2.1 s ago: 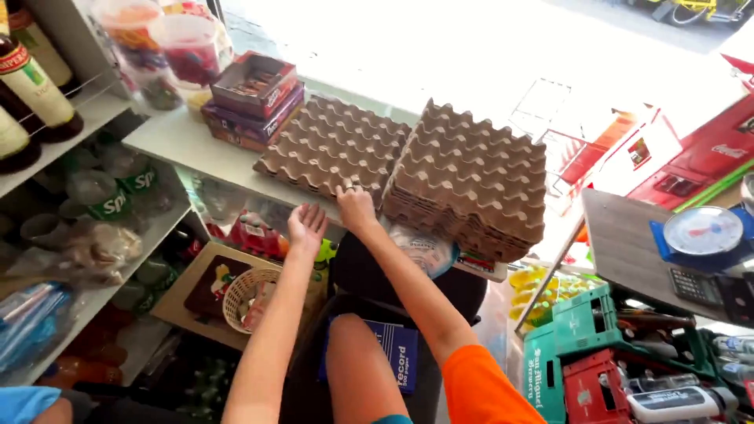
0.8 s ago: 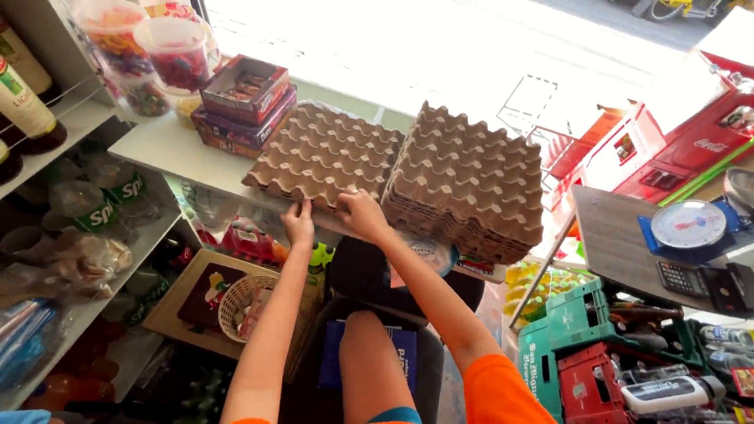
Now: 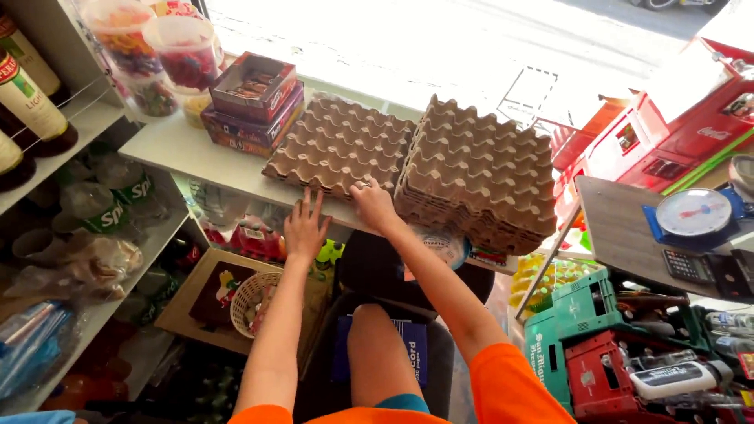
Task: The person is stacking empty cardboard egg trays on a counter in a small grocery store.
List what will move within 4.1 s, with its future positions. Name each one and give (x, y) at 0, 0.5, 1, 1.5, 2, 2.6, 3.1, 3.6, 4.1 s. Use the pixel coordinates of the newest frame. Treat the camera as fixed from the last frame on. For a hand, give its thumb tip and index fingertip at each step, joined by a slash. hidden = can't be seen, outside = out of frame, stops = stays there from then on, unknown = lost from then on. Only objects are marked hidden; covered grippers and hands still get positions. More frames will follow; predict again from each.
brown cardboard egg tray: (342, 147) (334, 142) (337, 138) (336, 144) (338, 140) (341, 150) (349, 152) (364, 158) (364, 158)
left hand: (329, 214)/(322, 187) (330, 210)/(324, 189) (328, 215)/(323, 190) (337, 212)/(325, 175) (335, 219)/(329, 187) (321, 216)/(319, 185) (323, 192)/(314, 175) stops
right hand: (358, 198)/(356, 196) (361, 196)/(359, 192) (358, 191)/(362, 176) (358, 186)/(360, 180) (357, 174)/(356, 171) (353, 218)/(350, 191) (361, 235)/(369, 198) (499, 225)/(512, 198) (505, 226)/(515, 193)

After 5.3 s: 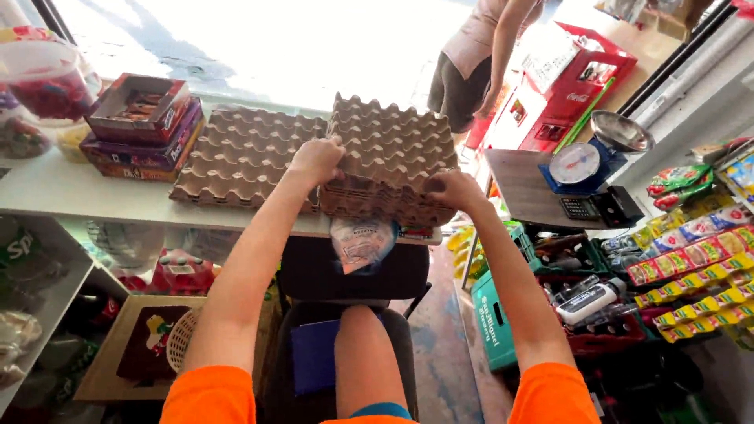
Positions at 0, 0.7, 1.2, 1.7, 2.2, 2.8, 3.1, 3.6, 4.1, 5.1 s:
brown cardboard egg tray: (391, 145) (398, 130) (416, 108) (414, 42) (261, 105) (254, 140) (253, 142) (248, 140) (249, 143) (249, 150)
left hand: (342, 182)/(337, 159) (350, 153)/(346, 130) (346, 105)/(363, 83) (337, 76)/(347, 55) (191, 153)/(172, 113) (183, 188)/(175, 166) (183, 189)/(173, 167) (177, 186)/(170, 164) (172, 187)/(168, 162) (173, 199)/(170, 175)
right hand: (426, 197)/(428, 185) (439, 179)/(445, 153) (462, 142)/(460, 124) (477, 90)/(473, 64) (302, 159)/(300, 136) (282, 199)/(283, 182) (285, 199)/(284, 185) (283, 172)/(282, 165) (284, 201)/(284, 183) (286, 204)/(283, 192)

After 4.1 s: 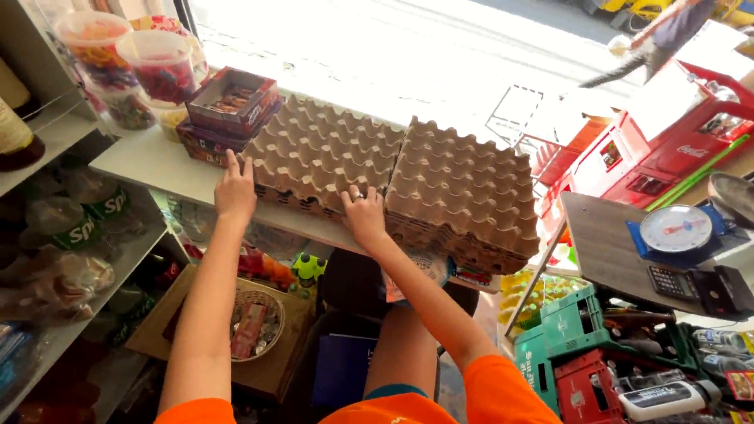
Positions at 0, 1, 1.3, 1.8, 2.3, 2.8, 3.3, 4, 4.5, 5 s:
brown cardboard egg tray: (324, 152) (322, 160) (325, 153) (325, 148) (327, 153) (328, 155) (324, 160) (320, 158) (326, 131) (377, 107)
left hand: (244, 183)/(247, 159) (243, 195)/(245, 171) (246, 190)/(249, 169) (252, 183)/(252, 164) (251, 186)/(252, 165) (261, 190)/(253, 165) (294, 198)/(289, 169) (285, 199)/(283, 174) (298, 160)/(292, 137) (307, 132)/(306, 119)
right hand: (344, 216)/(348, 199) (346, 220)/(346, 208) (354, 207)/(350, 201) (353, 215)/(351, 199) (350, 217)/(353, 199) (344, 222)/(348, 205) (382, 125)/(394, 117) (401, 147)/(409, 136) (400, 138)/(407, 133) (526, 62)/(470, 68)

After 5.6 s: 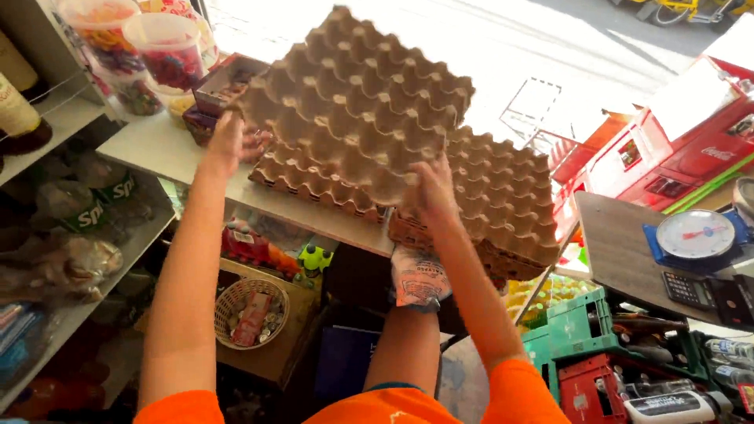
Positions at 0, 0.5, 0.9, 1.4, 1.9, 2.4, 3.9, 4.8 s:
brown cardboard egg tray: (351, 108) (341, 122) (339, 146) (335, 146) (334, 148) (340, 150) stops
left hand: (252, 97)/(256, 94) (274, 153)/(268, 158) (291, 160)/(267, 165) (301, 177)/(291, 159) (313, 200)/(300, 170) (353, 177)/(342, 173) (431, 220)/(414, 174) (429, 219)/(411, 183)
right hand: (402, 171)/(412, 146) (374, 144)/(404, 115) (382, 156)/(388, 138) (366, 160)/(372, 151) (380, 156)/(385, 150) (527, 225)/(541, 205) (512, 248)/(539, 235) (436, 216)/(454, 192)

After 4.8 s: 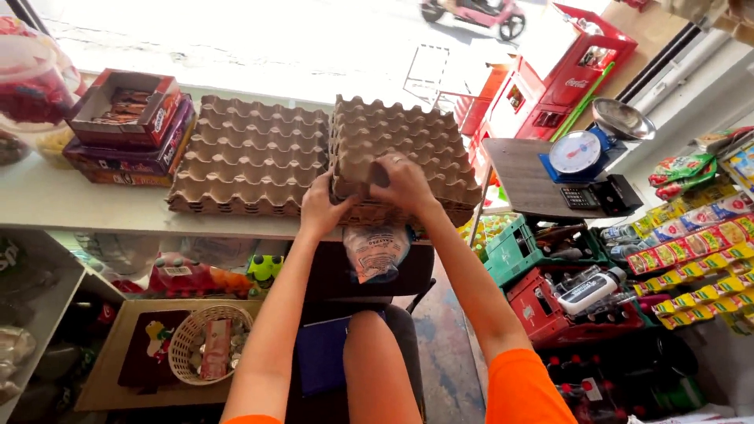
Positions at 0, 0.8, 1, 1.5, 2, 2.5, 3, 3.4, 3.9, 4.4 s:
brown cardboard egg tray: (403, 148) (414, 134) (412, 134) (394, 143) (395, 140) (397, 138) (396, 115) (400, 138) stops
left hand: (360, 198)/(333, 168) (371, 194)/(356, 166) (372, 193)/(357, 176) (377, 193)/(364, 196) (386, 195)/(367, 186) (385, 196)/(364, 186) (384, 194)/(371, 174) (384, 198)/(372, 167) (385, 199)/(371, 166) (380, 195)/(366, 186)
right hand: (365, 193)/(376, 167) (373, 148)/(387, 124) (371, 158)/(383, 133) (422, 191)/(437, 158) (437, 182)/(446, 161) (440, 180)/(445, 162) (454, 139)/(456, 122) (448, 177)/(452, 161) (373, 174)/(377, 166) (366, 158)/(379, 170)

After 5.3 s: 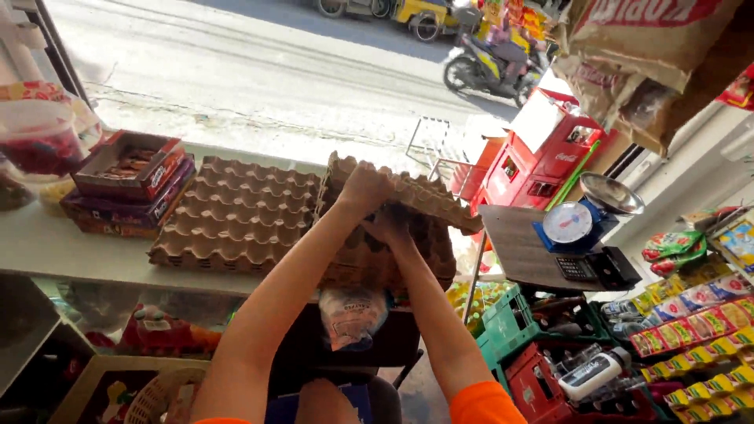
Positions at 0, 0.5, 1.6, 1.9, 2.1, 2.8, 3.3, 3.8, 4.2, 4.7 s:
brown cardboard egg tray: (401, 191) (393, 198) (394, 173) (345, 141) (300, 165) (245, 174) (222, 186) (229, 202) (224, 190) (228, 202)
left hand: (379, 193)/(380, 190) (377, 210)/(377, 202) (364, 178)/(370, 173) (299, 159)/(311, 148) (249, 191)/(264, 180) (133, 232)/(132, 187) (189, 226)/(194, 226) (191, 232)/(205, 227) (194, 223)/(195, 217) (202, 233)/(201, 232)
right hand: (358, 214)/(376, 203) (345, 218)/(364, 205) (352, 216)/(366, 204) (343, 220)/(370, 198) (336, 208)/(365, 202) (351, 184)/(351, 164) (334, 189)/(354, 178) (477, 363)/(472, 355) (498, 415)/(490, 412) outside

